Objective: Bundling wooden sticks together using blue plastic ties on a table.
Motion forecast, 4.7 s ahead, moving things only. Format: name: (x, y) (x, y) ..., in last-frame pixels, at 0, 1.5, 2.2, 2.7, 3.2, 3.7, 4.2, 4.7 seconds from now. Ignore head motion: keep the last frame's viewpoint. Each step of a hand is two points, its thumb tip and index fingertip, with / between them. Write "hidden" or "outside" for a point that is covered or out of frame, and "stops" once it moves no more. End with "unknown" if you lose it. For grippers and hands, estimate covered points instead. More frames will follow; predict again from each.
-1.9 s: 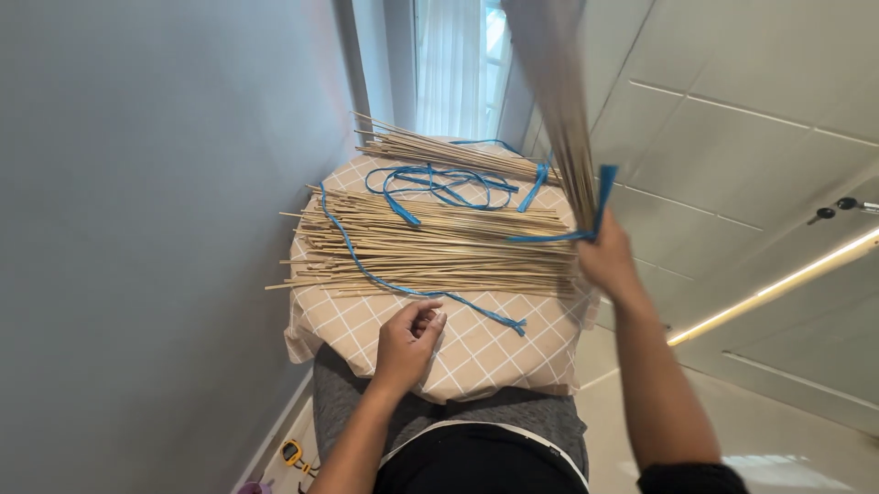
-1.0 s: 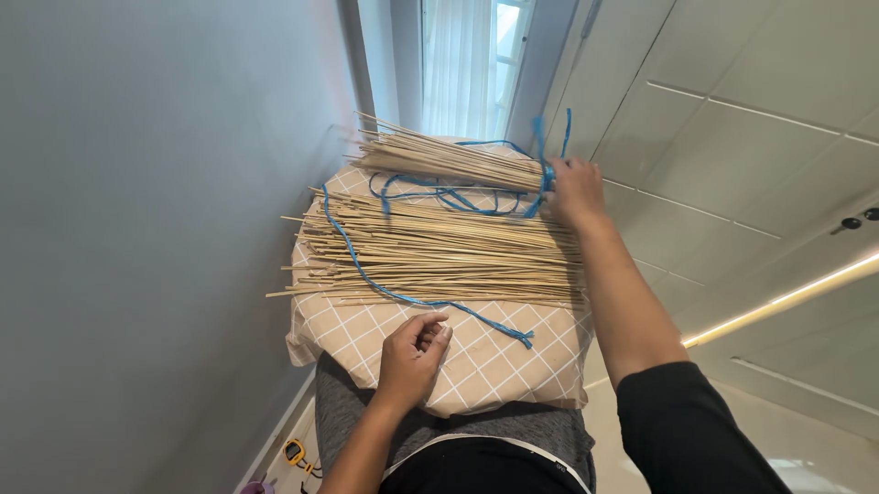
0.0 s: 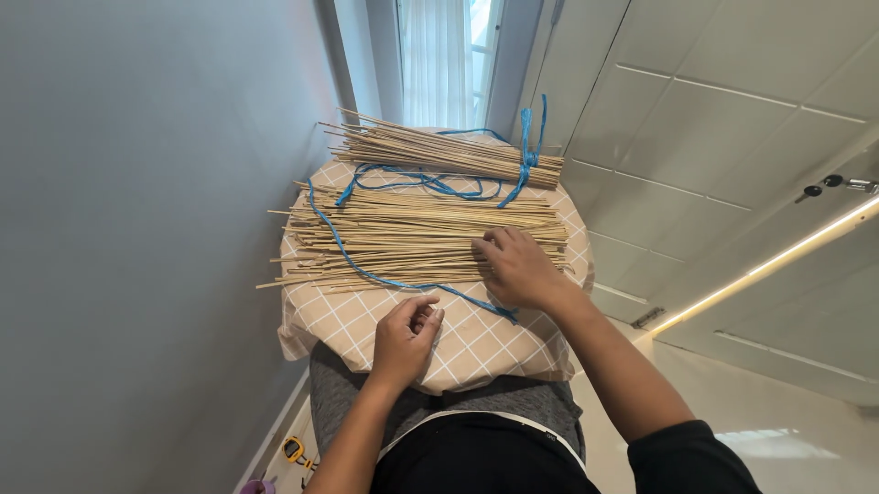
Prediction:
right hand: (491, 281)/(475, 244) (499, 277)/(480, 249) (499, 271)/(498, 263) (501, 262)/(492, 254) (546, 193)/(540, 188) (498, 261)/(486, 239) (498, 299)/(475, 252) (496, 293)/(483, 258)

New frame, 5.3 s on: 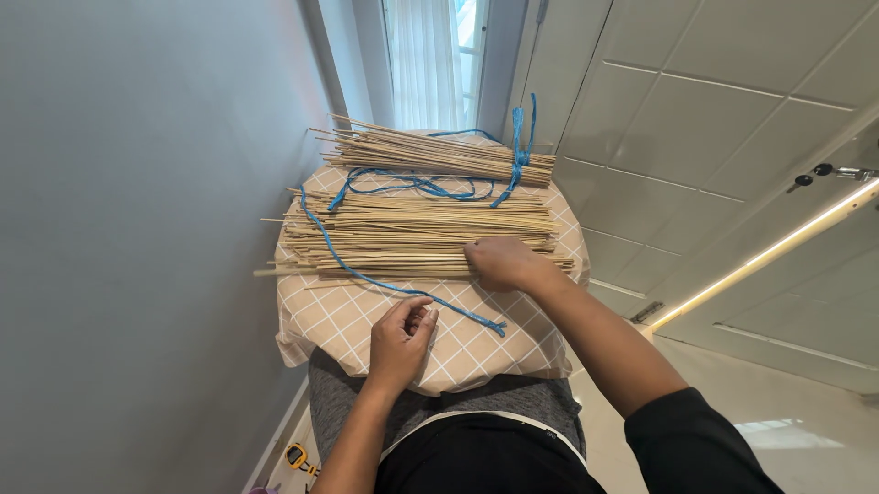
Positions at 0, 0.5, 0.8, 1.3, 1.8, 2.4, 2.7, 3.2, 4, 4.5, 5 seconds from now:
bunch of wooden sticks: (423, 262) (423, 265) (423, 268) (424, 267) (424, 271) (524, 270) (567, 244) (591, 129) (507, 145) (494, 160) (498, 162)
left hand: (435, 313)/(432, 303) (434, 313)/(432, 302) (434, 313)/(432, 302) (434, 311)/(431, 302) (434, 313)/(432, 302) (436, 312)/(422, 291) (430, 309)/(424, 297) (434, 311)/(427, 300) (434, 312)/(429, 302) (518, 266)/(481, 217) (513, 239)/(500, 226)
right hand: (485, 282)/(479, 263) (478, 284)/(481, 270) (476, 284)/(481, 271) (477, 284)/(481, 271) (480, 287)/(484, 276) (574, 288)/(569, 272) (646, 285)/(647, 275) (515, 223)/(517, 213) (457, 251)/(469, 246) (450, 261)/(450, 250) (463, 257)/(455, 253)

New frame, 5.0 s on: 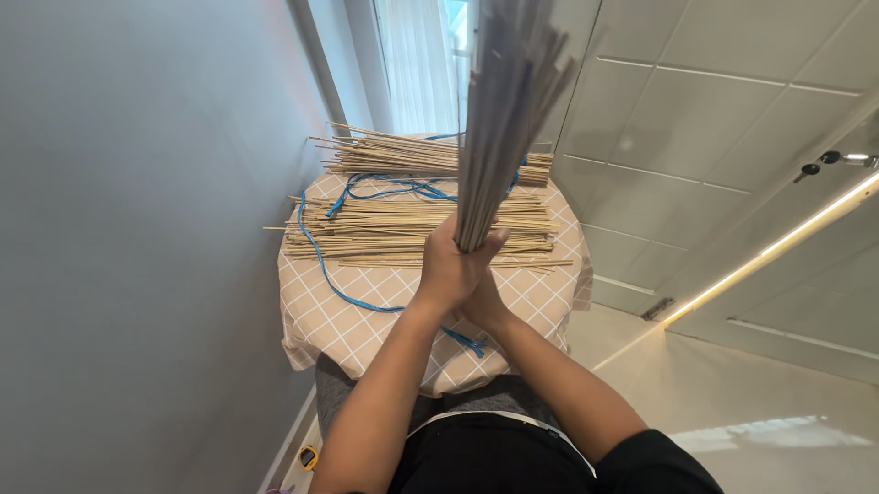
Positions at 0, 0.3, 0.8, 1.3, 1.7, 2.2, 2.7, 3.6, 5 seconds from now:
bunch of wooden sticks: (492, 158) (490, 165) (479, 169) (475, 166) (469, 161) (453, 126) (379, 125) (276, 233) (316, 170)
blue plastic tie: (350, 301) (350, 301) (350, 301) (350, 301) (350, 301) (350, 301) (350, 301) (386, 269) hidden
left hand: (506, 234)/(494, 221) (508, 257)/(486, 240) (481, 259)/(476, 260) (480, 256)/(476, 257) (479, 258)/(472, 253) (483, 241)/(474, 226) (468, 216)/(470, 231) (371, 298)/(393, 297) (379, 205)/(383, 253)
right hand: (464, 255)/(456, 251) (467, 253)/(454, 252) (479, 261)/(459, 262) (448, 279)/(452, 266) (443, 283)/(455, 262) (434, 271)/(448, 237) (440, 288)/(453, 236) (470, 316)/(464, 309) unknown

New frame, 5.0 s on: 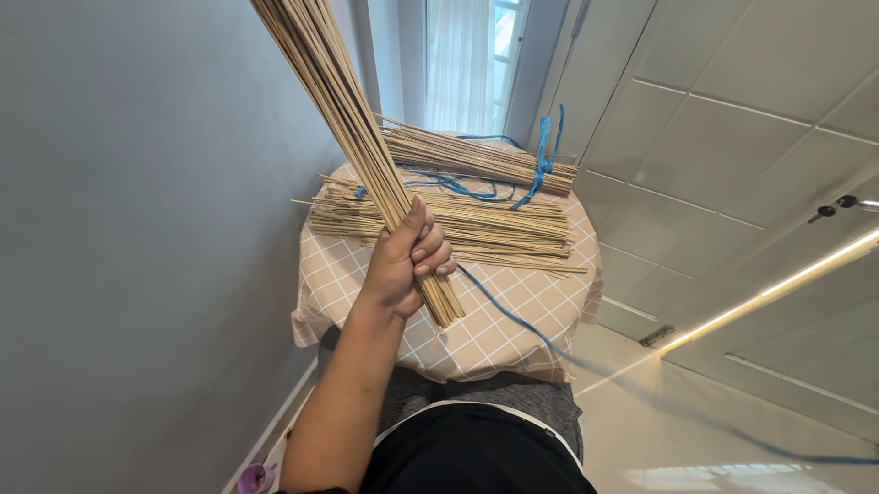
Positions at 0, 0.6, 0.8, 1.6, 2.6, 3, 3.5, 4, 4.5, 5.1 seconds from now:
bunch of wooden sticks: (365, 151) (382, 151) (392, 159) (475, 170) (465, 168) (489, 149) (461, 144) (361, 152) (414, 157) (411, 160)
blue plastic tie: hidden (522, 294) (514, 295) (528, 305) (537, 304) (536, 332) (530, 336) (534, 358) (563, 366) (516, 377)
left hand: (419, 191)/(416, 237) (450, 201)/(446, 242) (450, 206)/(446, 242) (485, 253)/(468, 267) (485, 254)/(479, 274) (492, 264)/(483, 284) (494, 259)/(485, 282) (459, 217)/(467, 260) (511, 259)/(519, 243) (520, 282)/(509, 293)

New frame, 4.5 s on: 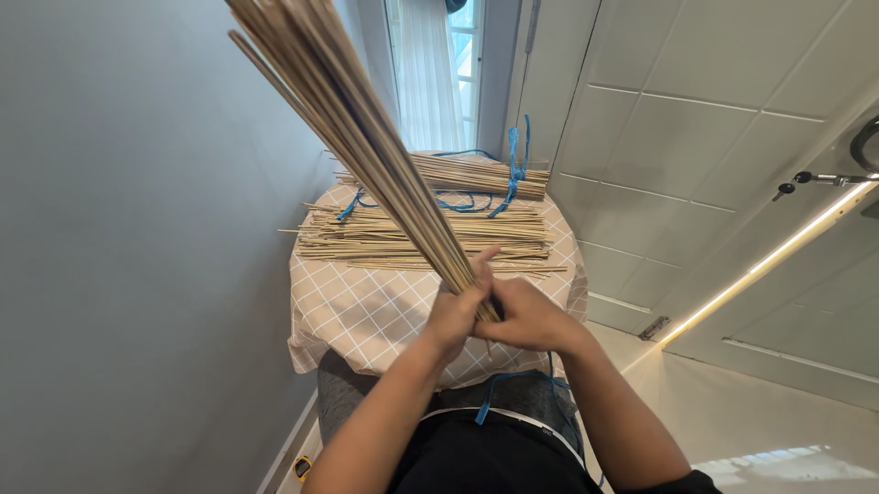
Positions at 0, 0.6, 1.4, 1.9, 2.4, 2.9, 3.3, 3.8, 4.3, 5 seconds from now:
bunch of wooden sticks: (390, 178) (390, 182) (342, 277) (352, 306) (381, 308) (406, 325) (410, 329) (407, 313) (416, 312) (378, 314)
blue plastic tie: (551, 362) (512, 380) (511, 378) (590, 354) (556, 351) (516, 362) (523, 353) (505, 290) (495, 287) (513, 310)
left hand: (489, 264)/(497, 249) (501, 286)/(492, 297) (464, 326)/(458, 307) (449, 307)/(451, 297) (458, 305)/(462, 279) (468, 317)/(484, 278) (472, 319)/(478, 296) (478, 292)/(480, 277) (484, 293)/(482, 290) (481, 317)/(479, 306)
right hand: (464, 323)/(478, 306) (465, 330)/(473, 329) (478, 326)/(486, 306) (528, 281)/(514, 241) (522, 259)/(501, 238) (489, 293)/(500, 238) (483, 303)/(522, 228) (510, 289)/(509, 286) (500, 307)/(498, 292) (507, 283)/(512, 289)

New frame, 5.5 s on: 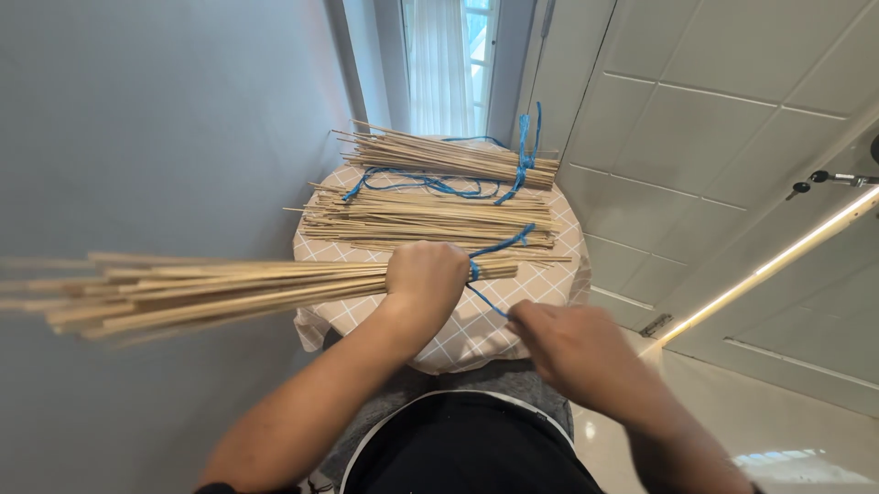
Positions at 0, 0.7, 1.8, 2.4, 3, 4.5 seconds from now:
bunch of wooden sticks: (302, 283) (335, 333) (296, 309) (343, 312) (309, 281) (325, 271)
blue plastic tie: (475, 274) (503, 347) (479, 294) (478, 279) (517, 326) (500, 329)
left hand: (449, 267)/(448, 273) (460, 332)/(462, 340) (445, 288)/(440, 278) (445, 279)/(442, 278) (485, 311)/(480, 314) (478, 313)/(474, 319)
right hand: (513, 330)/(517, 326) (474, 286)/(478, 285) (499, 278)/(505, 270) (481, 299)/(489, 313) (547, 248)/(556, 250) (532, 299)/(527, 295)

